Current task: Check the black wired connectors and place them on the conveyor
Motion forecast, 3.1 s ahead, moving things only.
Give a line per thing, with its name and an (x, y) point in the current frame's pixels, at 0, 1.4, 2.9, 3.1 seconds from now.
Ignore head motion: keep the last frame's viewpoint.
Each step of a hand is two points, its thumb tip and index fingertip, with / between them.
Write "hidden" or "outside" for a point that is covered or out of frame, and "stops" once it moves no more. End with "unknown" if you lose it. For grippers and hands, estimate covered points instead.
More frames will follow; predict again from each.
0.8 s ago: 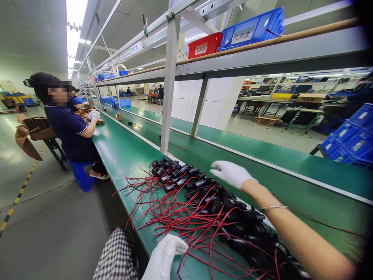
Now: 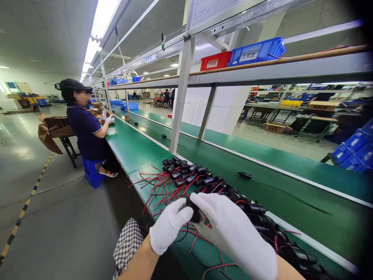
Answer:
black connector with red and black wires: (194, 210) (227, 226) (228, 217) (234, 227)
left hand: (192, 206)/(198, 204) (207, 215)/(224, 223) (200, 211)/(223, 231) (207, 219)/(232, 235)
right hand: (197, 215)/(191, 196) (219, 236)/(215, 224) (230, 231)/(220, 228) (219, 231)/(219, 234)

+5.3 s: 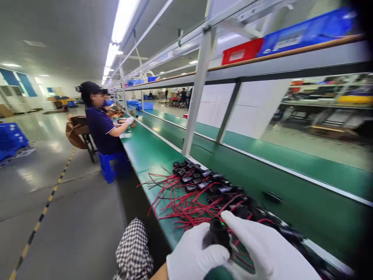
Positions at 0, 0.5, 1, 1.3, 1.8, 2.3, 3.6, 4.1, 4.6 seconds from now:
black connector with red and black wires: (220, 235) outside (240, 254) (241, 253) (250, 279) (258, 264) hidden hidden (346, 235)
left hand: (233, 252)/(236, 236) outside (227, 237)/(255, 270) (225, 234)/(257, 268) outside/(256, 269) (255, 278)/(238, 246) (214, 233)/(224, 250) (206, 250)/(217, 271) (195, 243)/(210, 265)

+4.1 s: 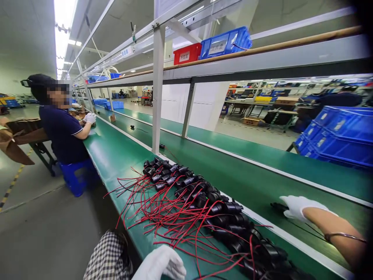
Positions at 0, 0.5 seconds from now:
left hand: (167, 251)/(180, 266) (157, 248)/(173, 263)

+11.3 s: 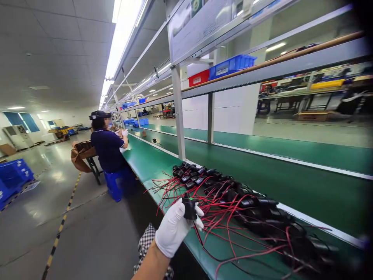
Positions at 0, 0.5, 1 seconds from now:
black connector with red and black wires: (189, 208) (205, 221) (204, 206)
left hand: (182, 204)/(197, 208) (195, 221)/(213, 217) (196, 202)/(211, 208)

